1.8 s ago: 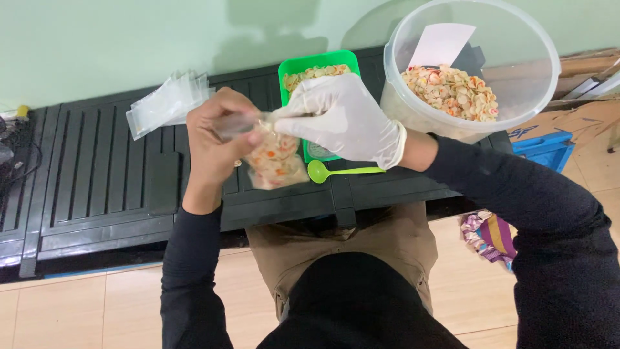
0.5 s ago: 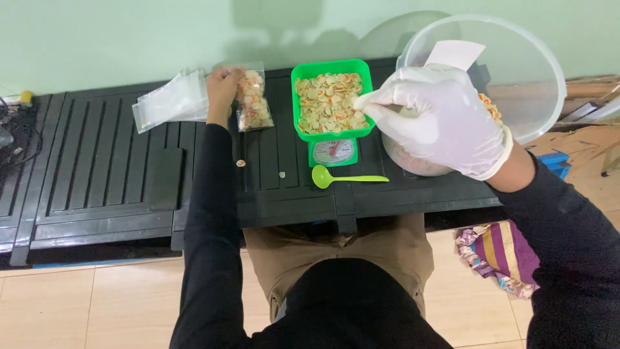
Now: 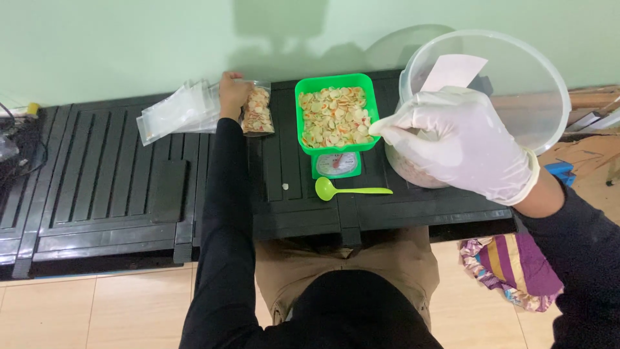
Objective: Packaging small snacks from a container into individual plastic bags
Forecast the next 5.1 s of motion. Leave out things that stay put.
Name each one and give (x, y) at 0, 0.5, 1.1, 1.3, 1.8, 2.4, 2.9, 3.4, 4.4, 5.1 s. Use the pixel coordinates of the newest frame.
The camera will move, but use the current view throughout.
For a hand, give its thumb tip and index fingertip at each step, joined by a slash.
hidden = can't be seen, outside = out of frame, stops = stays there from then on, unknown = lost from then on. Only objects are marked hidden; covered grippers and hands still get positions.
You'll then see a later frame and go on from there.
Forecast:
small clear zip bag: hidden hidden hidden hidden (169, 114) (297, 201) (315, 204) (313, 208) (309, 213) (285, 207)
left hand: (252, 84)/(241, 76) (247, 82)/(249, 80) (247, 71)/(243, 73) (203, 67)/(210, 65) (182, 119)/(177, 107) (305, 202)/(311, 210) (354, 238)/(302, 162) (349, 246)/(317, 176) (328, 219)/(310, 193) (308, 218)/(289, 195)
right hand: (383, 129)/(381, 132) (379, 127)/(387, 136) (380, 131)/(381, 139) (377, 125)/(381, 132) (375, 107)/(381, 119) (317, 184)/(316, 186) (329, 189)/(328, 195) (320, 208)/(316, 196) (329, 193)/(332, 192) (365, 122)/(360, 125)

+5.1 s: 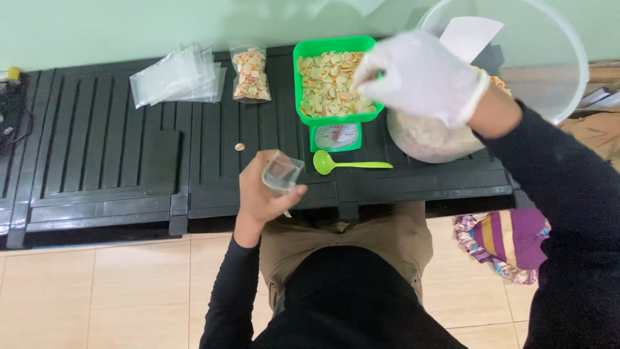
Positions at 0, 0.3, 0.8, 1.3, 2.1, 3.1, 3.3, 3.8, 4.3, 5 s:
small clear zip bag: (281, 175) (274, 153) (257, 141) (259, 141) (265, 128) (265, 120) (269, 120) (276, 119) (268, 130) (269, 119)
pinch of snack chips: hidden hidden hidden hidden hidden (333, 68) (335, 66) (289, 83) (266, 107) hidden
left hand: (304, 187)/(285, 163) (301, 166)/(274, 137) (284, 159)/(259, 121) (286, 165)/(265, 119) (289, 149)/(273, 106) (289, 141)/(270, 100) (291, 142)/(274, 103) (295, 143)/(279, 103) (296, 146)/(271, 100) (291, 144)/(272, 100)
right hand: (367, 85)/(361, 89) (360, 80)/(349, 81) (352, 69)/(338, 58) (338, 74)/(348, 63) (349, 69)/(354, 65) (333, 67)/(336, 66) (339, 68)/(339, 65) (286, 81)/(284, 77) (271, 113)/(263, 105) (283, 76)/(285, 91)

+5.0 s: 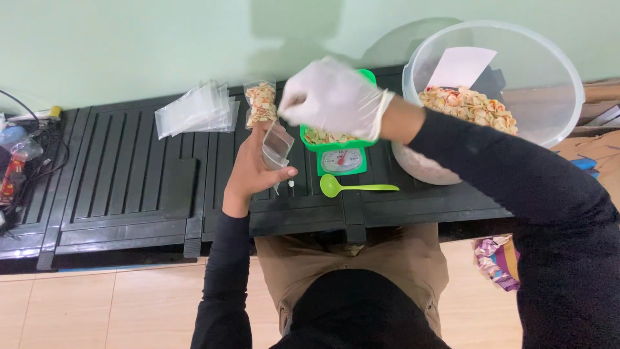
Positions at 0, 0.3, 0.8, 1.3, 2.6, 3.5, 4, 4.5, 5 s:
pinch of snack chips: hidden hidden hidden hidden (340, 109) (279, 135) hidden hidden hidden
left hand: (296, 170)/(280, 131) (294, 174)/(281, 139) (293, 174)/(273, 135) (291, 177)/(269, 134) (293, 168)/(273, 130) (300, 175)/(278, 137) (294, 182)/(271, 139) stops
right hand: (287, 111)/(290, 123) (365, 111)/(359, 111) (352, 135)/(360, 113) (354, 131)/(360, 111) (345, 110)/(347, 111) (284, 146)/(279, 140) (281, 134)/(273, 136) (354, 104)/(344, 97) (340, 131)/(335, 105)

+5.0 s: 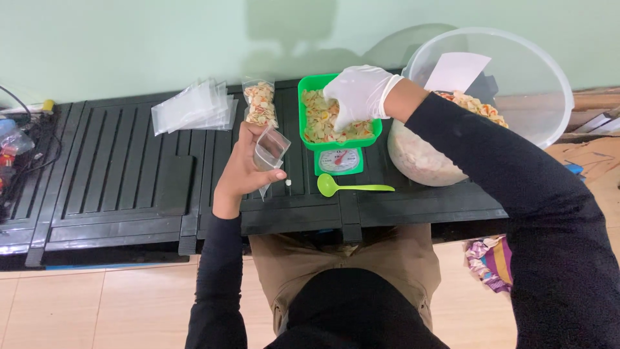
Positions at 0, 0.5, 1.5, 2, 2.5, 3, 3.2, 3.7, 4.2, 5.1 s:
pinch of snack chips: hidden hidden (315, 101) (280, 134) hidden hidden hidden hidden hidden hidden
left hand: (285, 174)/(269, 136) (289, 177)/(269, 135) (291, 172)/(274, 132) (298, 174)/(277, 132) (299, 174)/(276, 134) (289, 172)/(268, 134) (291, 173)/(269, 134) (293, 173)/(270, 133) (293, 174)/(271, 132) (295, 172)/(280, 129)
right hand: (337, 131)/(333, 105) (333, 127)/(335, 108) (320, 107)/(321, 109) (290, 156)/(297, 153) (284, 145)/(283, 143) (332, 116)/(329, 111) (318, 137)/(314, 124) (319, 136)/(319, 124) (326, 128)/(322, 122) (340, 112)/(343, 111)

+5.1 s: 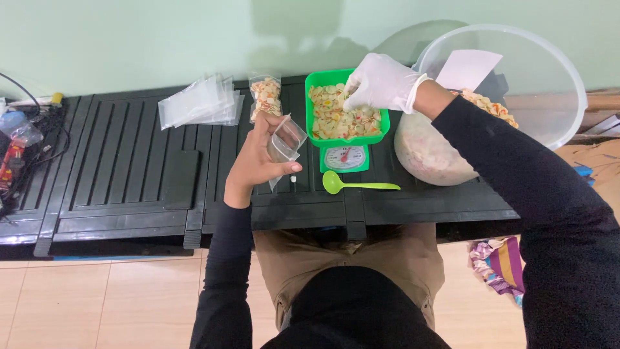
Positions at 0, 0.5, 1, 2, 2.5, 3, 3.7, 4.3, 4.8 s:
pinch of snack chips: (345, 98) (301, 111) (289, 128) (287, 127) hidden hidden hidden hidden hidden
right hand: (348, 108)/(351, 107) (304, 119)/(305, 120) (293, 138)/(291, 135) (292, 135)/(299, 140) (295, 131)/(289, 138) (360, 107)/(353, 109) (342, 125)/(348, 113) (355, 122)/(359, 122) (345, 130)/(356, 127)

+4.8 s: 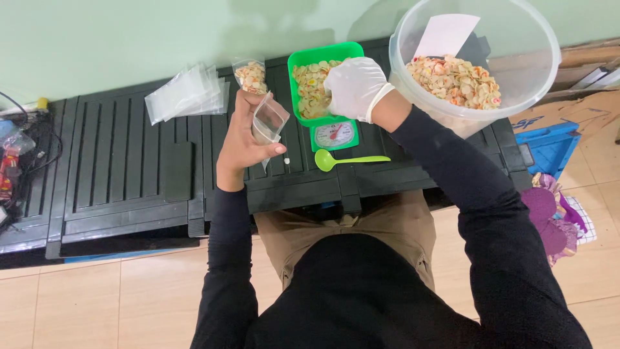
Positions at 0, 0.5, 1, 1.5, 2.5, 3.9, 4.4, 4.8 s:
right hand: (332, 105)/(343, 100) (333, 95)/(339, 88) (336, 95)/(340, 91) (319, 84)/(313, 86) (278, 120)/(278, 120) (342, 104)/(345, 93) (329, 104)/(337, 95) (336, 100)/(338, 92)

